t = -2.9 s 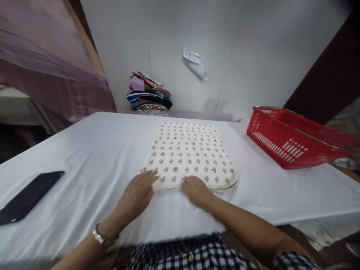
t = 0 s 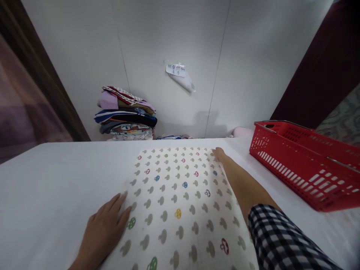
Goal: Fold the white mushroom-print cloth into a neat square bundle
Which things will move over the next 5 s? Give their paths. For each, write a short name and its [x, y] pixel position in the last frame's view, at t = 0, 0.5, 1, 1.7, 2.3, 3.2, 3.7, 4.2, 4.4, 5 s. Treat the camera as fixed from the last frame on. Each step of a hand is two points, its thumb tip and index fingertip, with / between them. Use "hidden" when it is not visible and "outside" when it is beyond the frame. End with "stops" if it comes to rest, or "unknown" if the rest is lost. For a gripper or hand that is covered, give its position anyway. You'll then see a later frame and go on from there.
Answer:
left hand: [127, 208]/[124, 196] [127, 209]/[123, 198] [127, 209]/[123, 197] [126, 210]/[123, 198] [127, 209]/[125, 196] outside outside outside outside outside

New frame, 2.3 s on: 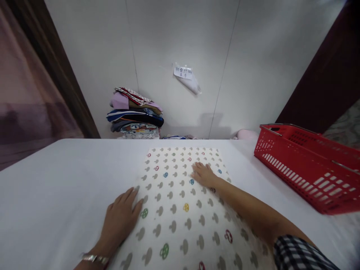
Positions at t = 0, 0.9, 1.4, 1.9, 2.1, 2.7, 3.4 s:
left hand: [139, 200]/[137, 189] outside/[133, 258] outside outside outside outside [258, 238]/[255, 230]
right hand: [192, 174]/[192, 166] [271, 263]/[259, 235] [269, 255]/[260, 234] [281, 267]/[265, 244] [278, 268]/[263, 245] [274, 257]/[262, 242] [267, 233]/[253, 221]

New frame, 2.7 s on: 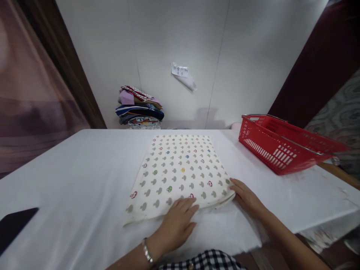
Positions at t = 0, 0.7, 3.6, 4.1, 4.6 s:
white mushroom-print cloth: [182, 167] [179, 167] [188, 122] [185, 167] [188, 172]
left hand: [191, 223]/[199, 208] [223, 179]/[224, 176] [132, 111]/[133, 111] [124, 205]/[130, 201] [119, 216]/[126, 214]
right hand: [236, 194]/[229, 186] [229, 176]/[222, 170] [254, 118]/[252, 116] [249, 195]/[245, 191] unknown

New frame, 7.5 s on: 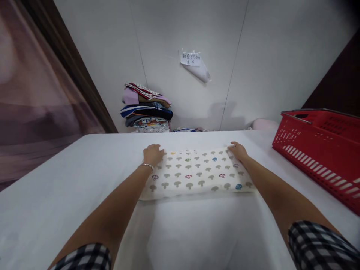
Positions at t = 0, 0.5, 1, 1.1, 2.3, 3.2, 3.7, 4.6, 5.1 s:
white mushroom-print cloth: [194, 173] [194, 172] [194, 171] [194, 171] [203, 177] [208, 211] [208, 211] [200, 200] [199, 200]
left hand: [163, 151]/[161, 148] [190, 153]/[188, 153] [189, 152]/[189, 147] [190, 154]/[189, 148] [144, 191]/[142, 190] [162, 199]/[156, 183] [161, 196]/[153, 182] stops
right hand: [229, 147]/[231, 143] [232, 145]/[231, 144] [229, 148]/[230, 144] [229, 148]/[230, 144] [259, 176]/[258, 171] [203, 199]/[201, 180] [187, 191]/[190, 174] [257, 169]/[254, 166] [251, 168]/[251, 168]

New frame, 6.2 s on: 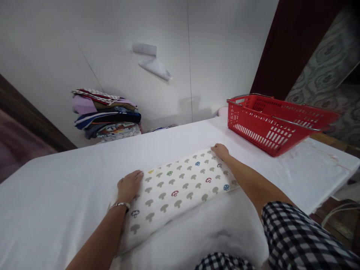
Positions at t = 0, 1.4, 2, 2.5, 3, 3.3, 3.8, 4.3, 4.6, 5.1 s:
white mushroom-print cloth: [177, 187] [178, 186] [179, 189] [179, 189] [179, 189] [179, 189] [179, 189] [184, 191] stops
left hand: [141, 173]/[142, 173] [162, 165]/[163, 163] [160, 176]/[157, 167] [143, 188]/[142, 178] unknown
right hand: [212, 148]/[213, 149] [211, 148]/[212, 147] [213, 147]/[215, 146] [217, 151]/[218, 147] [223, 176]/[219, 166] [211, 188]/[206, 175] [187, 217]/[181, 198] [151, 241]/[148, 216] [142, 205]/[141, 200] [127, 189]/[123, 186]

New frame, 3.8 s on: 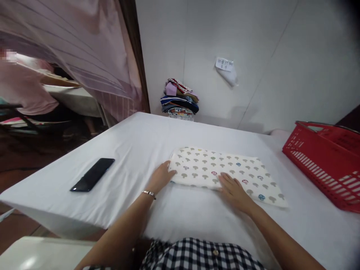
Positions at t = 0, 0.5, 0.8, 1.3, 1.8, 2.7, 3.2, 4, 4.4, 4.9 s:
left hand: [175, 170]/[171, 162] [171, 157]/[170, 161] [175, 164]/[171, 165] [173, 166]/[171, 166] [172, 165]/[171, 163] [171, 163]/[171, 164] stops
right hand: [220, 189]/[217, 176] [191, 186]/[191, 173] [192, 163]/[190, 161] [182, 150]/[179, 147] [181, 148]/[179, 148] [177, 150]/[176, 149] [177, 154]/[181, 148] [180, 154]/[185, 147] [186, 153]/[191, 147] [201, 154]/[206, 149]

